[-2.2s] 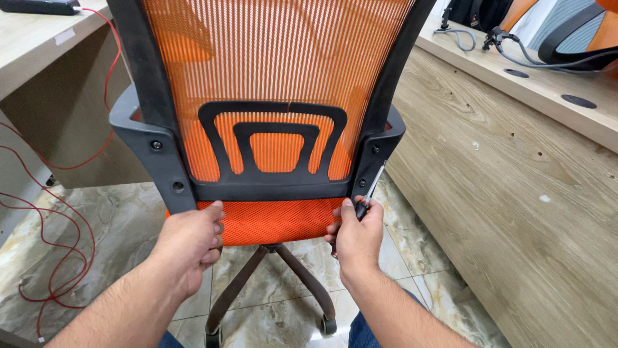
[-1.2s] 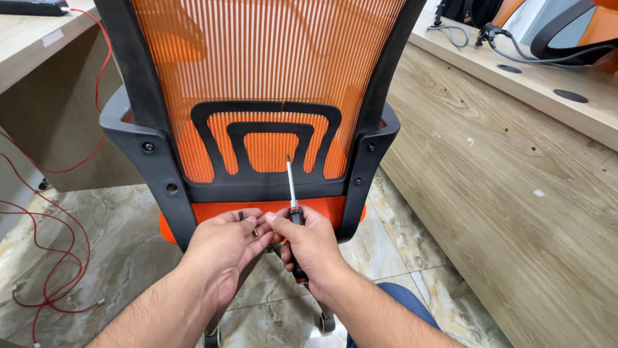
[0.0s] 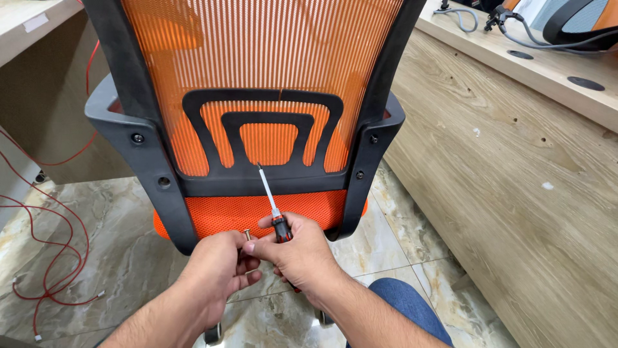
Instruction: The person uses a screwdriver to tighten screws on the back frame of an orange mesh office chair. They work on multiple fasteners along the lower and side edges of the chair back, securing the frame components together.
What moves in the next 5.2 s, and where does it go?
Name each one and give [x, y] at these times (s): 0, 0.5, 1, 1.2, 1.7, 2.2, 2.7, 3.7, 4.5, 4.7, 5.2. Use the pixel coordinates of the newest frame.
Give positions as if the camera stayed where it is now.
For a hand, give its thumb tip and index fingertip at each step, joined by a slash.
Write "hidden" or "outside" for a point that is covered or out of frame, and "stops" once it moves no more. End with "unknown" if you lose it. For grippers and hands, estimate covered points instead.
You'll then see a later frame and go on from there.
black and red screwdriver: [280, 225] [285, 230] [346, 226] [354, 222] [348, 214] [306, 211] [281, 204] [251, 211] [259, 211] [264, 213] [266, 214]
loose metal bolts: [247, 237] [223, 239] [199, 241] hidden hidden hidden hidden [154, 210] [182, 204] hidden hidden
left hand: [246, 242]/[252, 246] [255, 237]/[257, 258] [187, 233]/[195, 234] [155, 217]/[163, 223] [149, 213]/[144, 214] [183, 201]/[176, 210] [221, 208]/[208, 221] [149, 190]/[159, 192] [134, 162]/[195, 185] [124, 146]/[191, 144] [138, 154]/[197, 150]
right hand: [247, 247]/[261, 229] [254, 254]/[263, 238] [326, 220]/[327, 237] [334, 221]/[334, 225] [332, 215]/[337, 223] [301, 238]/[294, 223] [269, 218]/[267, 205] [250, 235]/[253, 211] [259, 235]/[261, 207] [264, 236]/[266, 211] [269, 236]/[267, 212]

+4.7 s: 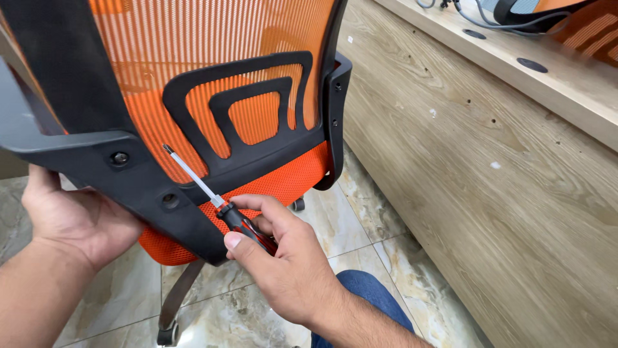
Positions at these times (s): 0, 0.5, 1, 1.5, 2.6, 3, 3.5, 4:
black and red screwdriver: [229, 213] [231, 214] [219, 227] [214, 222] [238, 224] [239, 229] [234, 219] [239, 223]
left hand: [32, 135]/[131, 130] [57, 145]/[140, 137] [66, 136]/outside [139, 170]/[86, 121] [166, 179]/[116, 134] [167, 179]/[121, 133] [165, 180]/[116, 132] [165, 181]/[111, 135]
right hand: [230, 241]/[230, 209] [236, 241]/[232, 211] [224, 255]/[223, 230] [217, 249]/[221, 225] [245, 255]/[246, 219] [245, 261]/[246, 224] [252, 258]/[248, 211] [250, 211]/[217, 237]

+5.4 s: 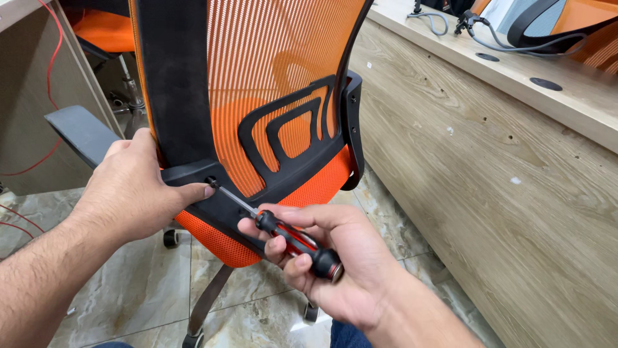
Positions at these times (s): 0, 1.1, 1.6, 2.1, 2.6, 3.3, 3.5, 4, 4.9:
black and red screwdriver: [270, 224] [271, 226] [268, 229] [271, 231] [264, 235] [266, 237] [273, 237] [281, 234] [267, 235]
right hand: [294, 215]/[270, 216] [295, 218]/[269, 217] [265, 255]/[265, 225] [288, 217]/[266, 227] [263, 244]/[250, 218] [256, 265]/[255, 226] [270, 260]/[276, 228] [291, 239]/[287, 227] [270, 263]/[272, 230]

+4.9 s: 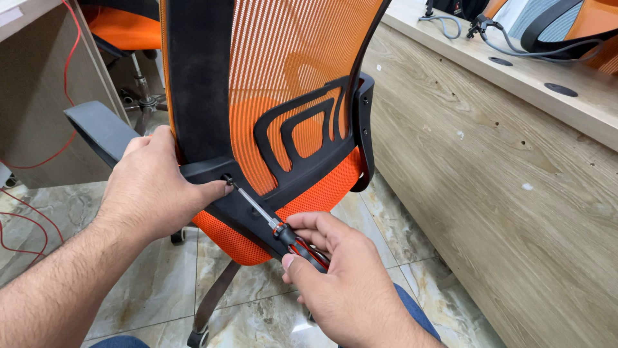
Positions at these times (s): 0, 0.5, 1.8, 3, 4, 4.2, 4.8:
black and red screwdriver: [283, 233] [278, 230] [279, 231] [286, 228] [283, 220] [286, 215] [270, 221]
right hand: [286, 261]/[287, 228] [285, 260]/[288, 230] [271, 250]/[280, 229] [296, 229]/[289, 235] [283, 238]/[292, 225] [284, 224]/[286, 220] [272, 249]/[279, 221]

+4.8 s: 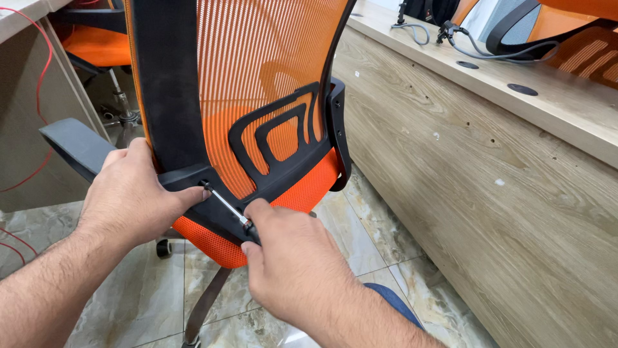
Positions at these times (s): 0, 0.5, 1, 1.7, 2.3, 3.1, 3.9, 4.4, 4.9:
black and red screwdriver: [249, 227] [251, 231] [261, 231] [256, 236] [261, 236] [263, 235] [264, 233] [257, 241] [255, 245]
left hand: [202, 197]/[153, 160] [204, 198]/[155, 160] [206, 200]/[159, 162] [204, 203]/[157, 166] [204, 204]/[157, 167] [204, 203]/[155, 169] [203, 205]/[155, 168] [200, 206]/[160, 175] [183, 152]/[170, 169]
right hand: [252, 254]/[259, 227] [243, 238]/[242, 229] [269, 220]/[248, 220] [248, 264]/[249, 221] [263, 231]/[250, 222] [279, 227]/[256, 230] [273, 233]/[252, 224] [255, 251]/[252, 220] [261, 240]/[241, 253]

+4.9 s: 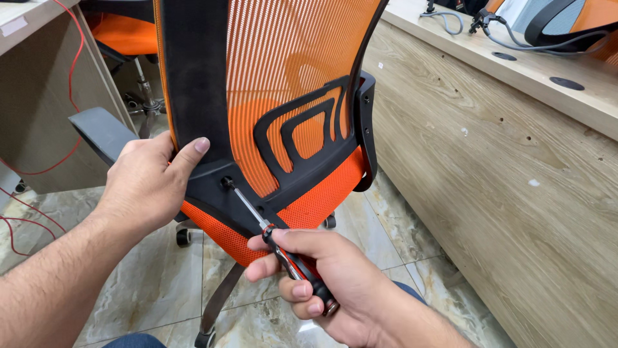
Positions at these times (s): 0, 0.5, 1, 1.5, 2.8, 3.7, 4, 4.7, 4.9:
black and red screwdriver: [274, 239] [279, 229] [278, 226] [284, 226] [288, 196] [282, 206] [288, 202] [281, 204] [288, 208]
left hand: [204, 141]/[190, 158] [202, 145]/[183, 164] [203, 148]/[181, 163] [204, 148]/[182, 160] [217, 171]/[182, 147] [218, 177]/[183, 152] stops
right hand: [281, 234]/[260, 246] [274, 239]/[268, 252] [277, 254]/[272, 217] [294, 223]/[276, 220] [294, 211]/[273, 188] [280, 221]/[282, 203] [297, 189]/[281, 191] [279, 211]/[274, 199] [309, 185]/[287, 203]

